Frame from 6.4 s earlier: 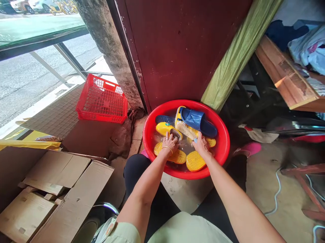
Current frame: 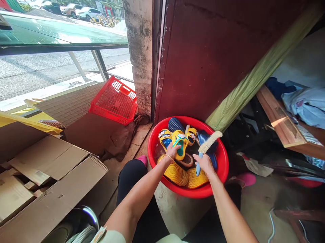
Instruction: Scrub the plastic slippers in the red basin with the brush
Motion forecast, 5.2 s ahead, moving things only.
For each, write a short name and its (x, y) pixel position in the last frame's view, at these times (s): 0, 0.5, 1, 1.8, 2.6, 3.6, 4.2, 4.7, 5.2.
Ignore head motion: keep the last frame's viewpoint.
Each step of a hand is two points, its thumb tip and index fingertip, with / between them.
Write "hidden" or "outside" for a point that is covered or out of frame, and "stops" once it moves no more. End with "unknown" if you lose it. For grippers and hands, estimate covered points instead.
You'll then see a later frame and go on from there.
scrub brush with light blue handle: (206, 147) (190, 167) (190, 170) (208, 178) (199, 166) (202, 166) (215, 158) (207, 165) (198, 165)
yellow slipper with teal insole: (180, 144) (183, 145) (186, 145) (188, 145) (171, 137) (176, 138) stops
yellow dinosaur clog: (196, 178) (196, 178) (196, 178) (196, 178) (196, 178) (196, 178) (208, 168) (198, 157) (183, 151)
right hand: (192, 154)/(193, 156) (191, 174)/(188, 163) (191, 176)/(184, 167) (208, 182)/(205, 171) (208, 178)/(203, 171) (205, 179)/(202, 167) (210, 165)/(217, 154) (210, 178)/(206, 166) (205, 175)/(195, 165)

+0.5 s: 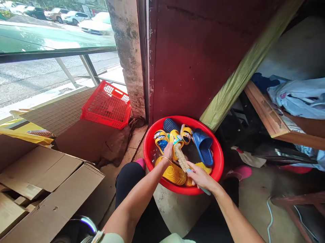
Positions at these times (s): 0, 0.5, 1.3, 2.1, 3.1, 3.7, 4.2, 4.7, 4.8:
scrub brush with light blue handle: (186, 165) (186, 168) (204, 174) (195, 164) (198, 163) (209, 154) (202, 161) (193, 163) (188, 161)
yellow slipper with teal insole: (175, 144) (178, 144) (181, 143) (162, 137) (167, 138) stops
yellow dinosaur clog: (199, 171) (199, 171) (199, 171) (199, 171) (199, 171) (200, 165) (189, 154) (176, 150) (177, 149)
right hand: (187, 172)/(184, 161) (187, 174)/(180, 165) (204, 178)/(201, 167) (204, 174)/(199, 168) (202, 175)/(198, 164) (205, 161)/(211, 150) (205, 174)/(202, 163) (201, 172)/(191, 163) (195, 168)/(185, 160)

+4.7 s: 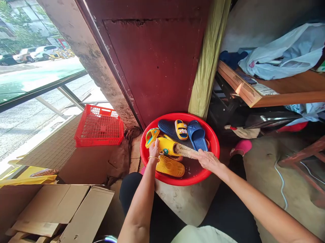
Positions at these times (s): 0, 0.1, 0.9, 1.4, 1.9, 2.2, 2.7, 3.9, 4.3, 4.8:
scrub brush with light blue handle: (190, 153) (185, 154) (191, 155) (192, 155) (182, 155) (199, 153) (191, 147) (188, 147) (193, 132) (214, 104)
yellow dinosaur clog: (168, 147) (169, 146) (170, 148) (170, 148) (171, 148) (171, 148) (169, 144) (168, 139) (166, 135) (171, 141)
beige sandal: (178, 155) (178, 155) (178, 155) (178, 155) (178, 155) (178, 155) (178, 155) (180, 156) (180, 147) (184, 128)
left hand: (157, 139)/(160, 143) (160, 139)/(162, 142) (164, 141)/(163, 142) (163, 141)/(162, 142) unknown
right hand: (199, 159)/(188, 154) (192, 158)/(182, 154) (199, 160)/(191, 157) (200, 159)/(193, 157) (187, 160)/(180, 157) (207, 159)/(200, 156) (197, 157)/(191, 149) (181, 153)/(182, 152) (184, 143)/(186, 138) (192, 130)/(194, 120)

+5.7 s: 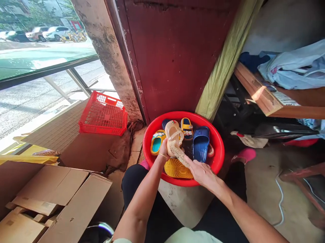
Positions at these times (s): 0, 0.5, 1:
scrub brush with light blue handle: (183, 158) (181, 147) (183, 148)
right hand: (192, 167)/(184, 155) (184, 154)/(180, 150) (183, 153)/(180, 147)

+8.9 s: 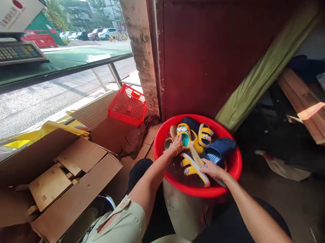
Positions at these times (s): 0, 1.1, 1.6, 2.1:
scrub brush with light blue handle: (199, 161) (200, 159) (235, 139) (209, 143)
yellow cartoon slipper with blue insole: (193, 169) (195, 176) (207, 149) (187, 136)
left hand: (186, 149)/(181, 134) (191, 168)/(184, 159) (192, 142)/(188, 139) (185, 132)/(192, 137)
right hand: (200, 171)/(196, 163) (203, 173)/(202, 157) (220, 157)/(232, 142) (206, 154)/(207, 145)

